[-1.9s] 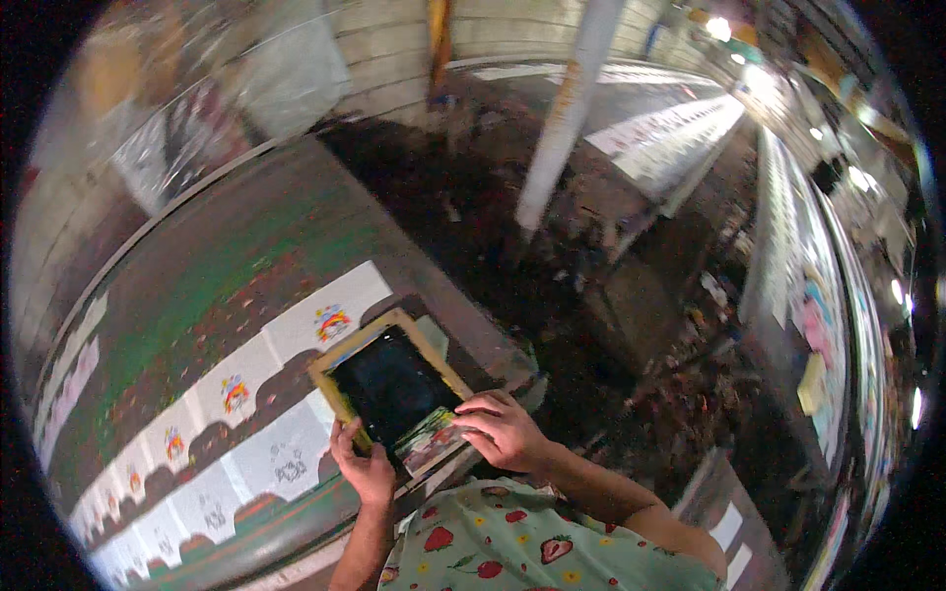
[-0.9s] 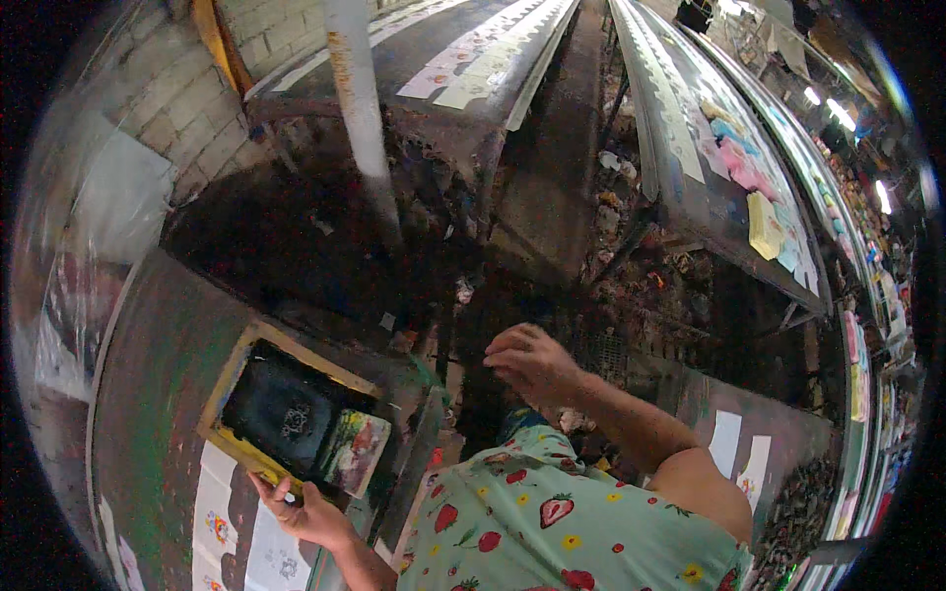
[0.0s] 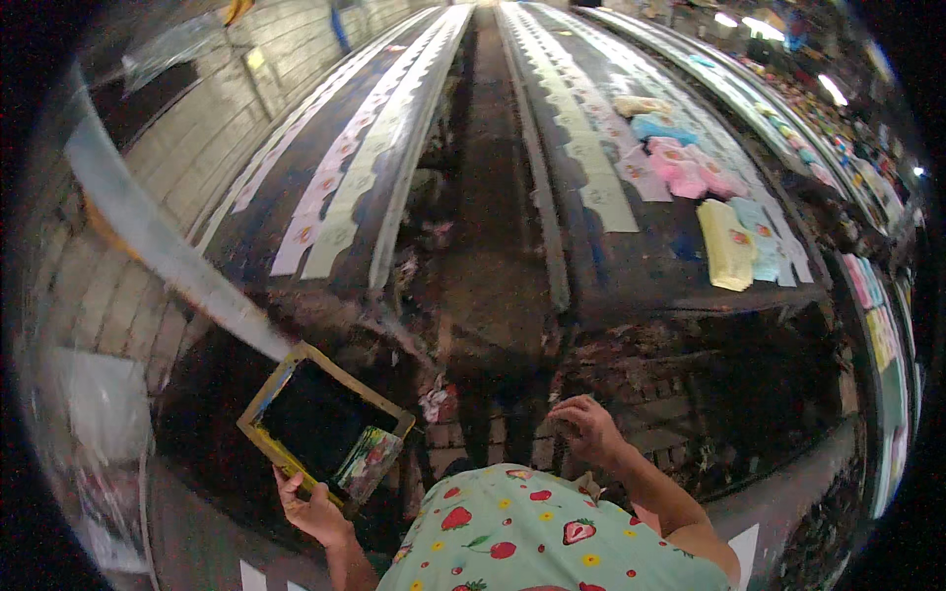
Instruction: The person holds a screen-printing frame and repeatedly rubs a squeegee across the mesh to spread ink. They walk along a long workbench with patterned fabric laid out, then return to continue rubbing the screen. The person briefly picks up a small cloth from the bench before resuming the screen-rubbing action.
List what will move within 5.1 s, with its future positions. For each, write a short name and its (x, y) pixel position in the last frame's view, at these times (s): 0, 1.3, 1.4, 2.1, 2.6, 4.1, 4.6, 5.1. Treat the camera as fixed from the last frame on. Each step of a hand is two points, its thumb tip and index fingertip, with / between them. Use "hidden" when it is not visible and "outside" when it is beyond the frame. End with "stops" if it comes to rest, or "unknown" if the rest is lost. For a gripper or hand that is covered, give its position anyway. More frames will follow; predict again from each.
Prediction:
wooden screen-printing frame with black ink: (325, 426) (634, 387) (663, 434) outside stops
paint-stained squeegee: (368, 462) (567, 414) (593, 460) outside outside (697, 581) outside outside
left hand: (322, 487)/(299, 476) (568, 350)/(585, 339) (603, 394)/(623, 389) (620, 574)/(646, 588) (621, 574)/(638, 582) (623, 562)/(638, 569) (627, 563)/(646, 566) (628, 564)/(657, 568)
right hand: (561, 441)/(550, 415) (605, 465)/(632, 460) (618, 512)/(649, 509) outside outside outside/(706, 588) outside outside

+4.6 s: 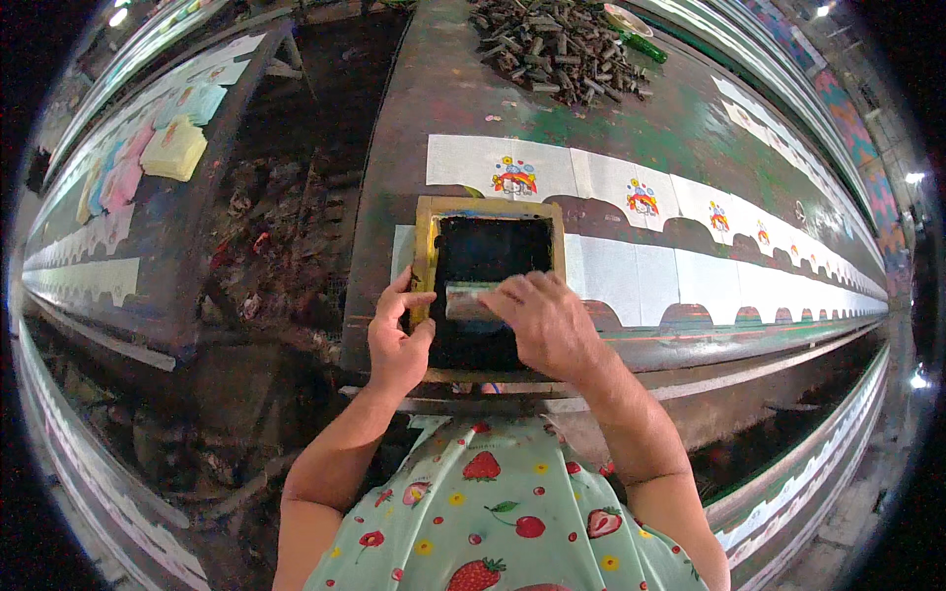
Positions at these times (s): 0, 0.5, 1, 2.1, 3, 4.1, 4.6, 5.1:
wooden screen-printing frame with black ink: (489, 293) (489, 292) (554, 294) (635, 289) (631, 300) (706, 299) (717, 299) (715, 303)
paint-stained squeegee: (482, 301) (482, 364) (541, 367) (642, 354) (633, 335) (687, 360) (719, 355) (717, 288)
left hand: (424, 324)/(431, 301) (424, 324)/(433, 290) (481, 326)/(497, 310) (584, 328)/(596, 305) (577, 331)/(587, 300) (659, 332)/(677, 315) (682, 329)/(697, 314) (680, 324)/(689, 302)
right hand: (513, 320)/(488, 294) (502, 401)/(485, 373) (601, 383)/(610, 357) (665, 370)/(653, 346) (658, 354)/(642, 330) (733, 370)/(737, 351) (727, 376)/(731, 355) (738, 294)/(731, 281)

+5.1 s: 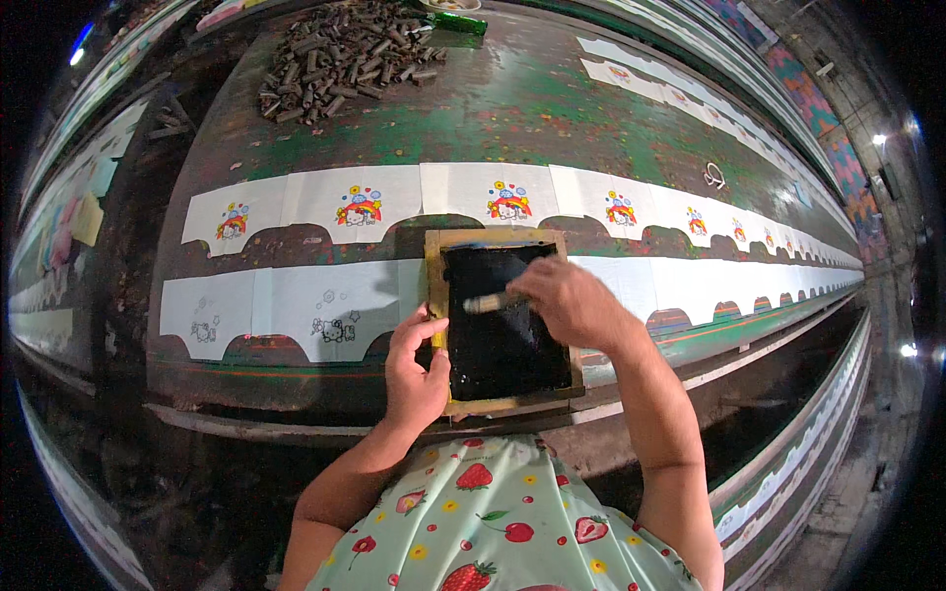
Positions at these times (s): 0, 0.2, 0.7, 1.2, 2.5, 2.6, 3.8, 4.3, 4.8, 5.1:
wooden screen-printing frame with black ink: (501, 321) (502, 321) (498, 322) (502, 320) (622, 314) (622, 314) (614, 311) (663, 302) (691, 300) (690, 300)
paint-stained squeegee: (500, 300) (503, 250) (496, 370) (509, 395) (632, 338) (631, 327) (628, 371) (659, 365) (707, 352) (703, 350)
left hand: (440, 353)/(443, 324) (440, 354)/(443, 321) (438, 358)/(439, 322) (431, 358)/(440, 329) (575, 353)/(579, 328) (574, 355)/(578, 330) (569, 349)/(580, 311) (617, 340)/(634, 321) (658, 331)/(673, 314) (658, 332)/(672, 314)
right hand: (536, 305)/(517, 288) (535, 261)/(516, 242) (529, 393)/(507, 364) (544, 415)/(548, 386) (657, 345)/(643, 330) (656, 332)/(641, 318) (642, 396)/(644, 369) (700, 370)/(699, 351) (719, 374)/(724, 354) (711, 367)/(708, 350)

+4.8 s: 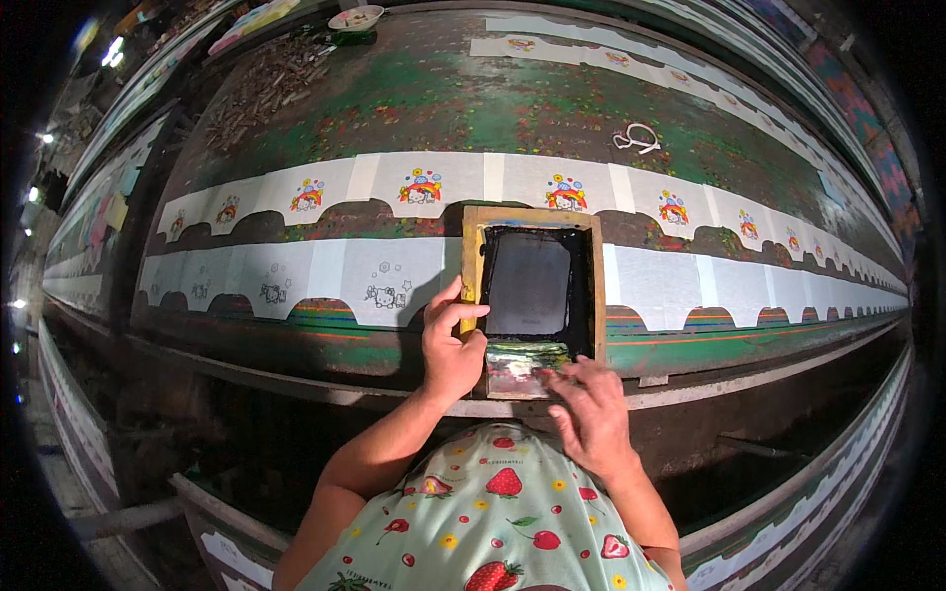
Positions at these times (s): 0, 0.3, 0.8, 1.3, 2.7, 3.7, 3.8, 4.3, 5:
wooden screen-printing frame with black ink: (532, 297) (534, 297) (534, 302) (531, 302) (658, 300) (656, 305) (656, 305) (656, 306) (677, 301)
paint-stained squeegee: (526, 371) (527, 368) (535, 270) (531, 303) (654, 366) (665, 274) (665, 252) (663, 335) (673, 369)
left hand: (474, 332)/(483, 312) (478, 333)/(487, 311) (476, 325)/(483, 310) (474, 331)/(482, 314) (604, 335)/(620, 315) (605, 333)/(615, 309) (606, 334)/(616, 310) (609, 338)/(617, 307) (625, 339)/(642, 314)
right hand: (553, 409)/(556, 380) (546, 396)/(531, 370) (566, 276)/(547, 259) (562, 321)/(541, 300) (700, 378)/(702, 359) (691, 282)/(674, 266) (689, 267)/(672, 249) (690, 355)/(672, 328) (715, 372)/(720, 350)

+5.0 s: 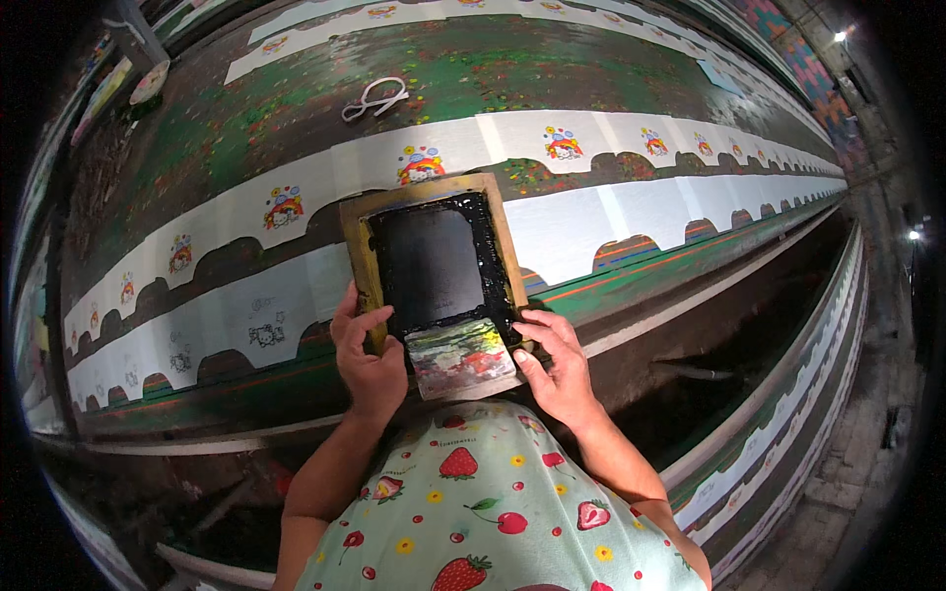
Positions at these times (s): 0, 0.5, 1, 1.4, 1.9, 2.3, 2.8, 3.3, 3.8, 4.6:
wooden screen-printing frame with black ink: (436, 281) (557, 250) (559, 250) (560, 245) (563, 249) (564, 250) (562, 250) (552, 251) (541, 253) (591, 228)
paint-stained squeegee: (460, 361) (577, 316) (579, 315) (561, 220) (554, 198) (554, 197) (552, 199) (582, 267) (568, 311) (611, 309)
left hand: (388, 340)/(390, 311) (508, 305)/(520, 277) (513, 300)/(520, 273) (517, 295)/(520, 270) (520, 299)/(524, 273) (521, 296)/(523, 270) (519, 296)/(522, 271) (503, 303)/(501, 271) (493, 302)/(492, 266) (546, 295)/(541, 260)
right hand: (517, 355)/(518, 327) (621, 318)/(623, 293) (597, 330)/(582, 312) (589, 218)/(569, 210) (586, 197)/(561, 187) (593, 197)/(563, 184) (585, 200)/(560, 188) (619, 268)/(596, 254) (581, 340)/(571, 322) (671, 265)/(660, 247)

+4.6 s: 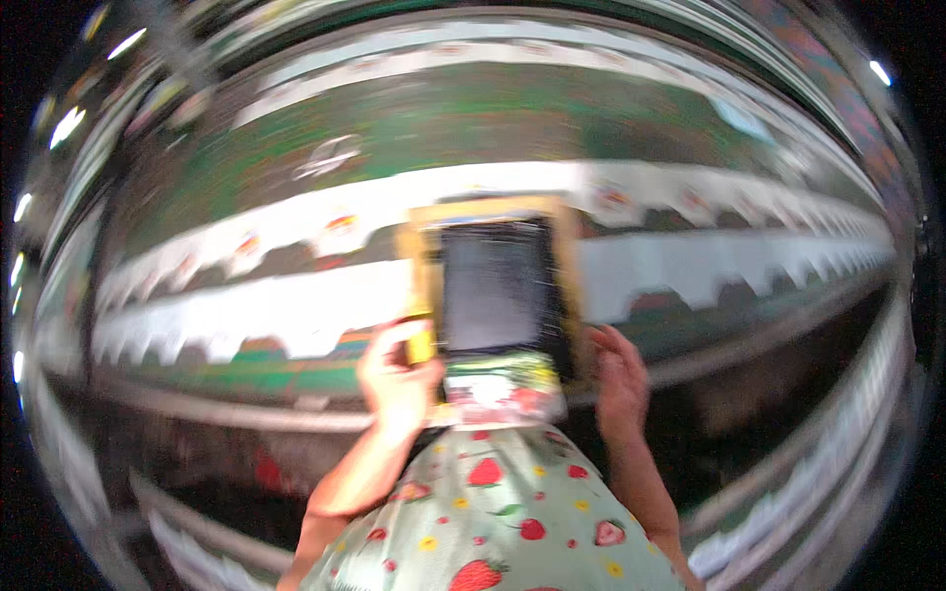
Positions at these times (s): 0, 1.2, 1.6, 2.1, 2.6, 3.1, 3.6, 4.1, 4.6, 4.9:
wooden screen-printing frame with black ink: (495, 300) (376, 363) (268, 404) (231, 453) (179, 434) (156, 450) (143, 458) (126, 467) (136, 504) (150, 511)
paint-stained squeegee: (503, 390) (450, 430) (343, 447) (284, 478) (217, 464) (183, 466) (162, 458) (140, 461) (145, 492) (157, 494)
left hand: (433, 363)/(420, 327) (379, 432)/(363, 402) (291, 452)/(293, 443) (254, 495)/(256, 495) (196, 477)/(196, 480) (172, 481)/(175, 484) (156, 486)/(167, 492) (136, 487)/(145, 496) (139, 513)/(154, 521) (154, 516)/(167, 524)
right hand: (603, 350)/(600, 326) (470, 345)/(440, 332) (307, 374)/(301, 358) (237, 341)/(237, 337) (214, 252)/(212, 245) (136, 345)/(128, 343) (108, 384)/(102, 388) (101, 315)/(98, 315) (89, 362)/(87, 365) (88, 395)/(86, 400)

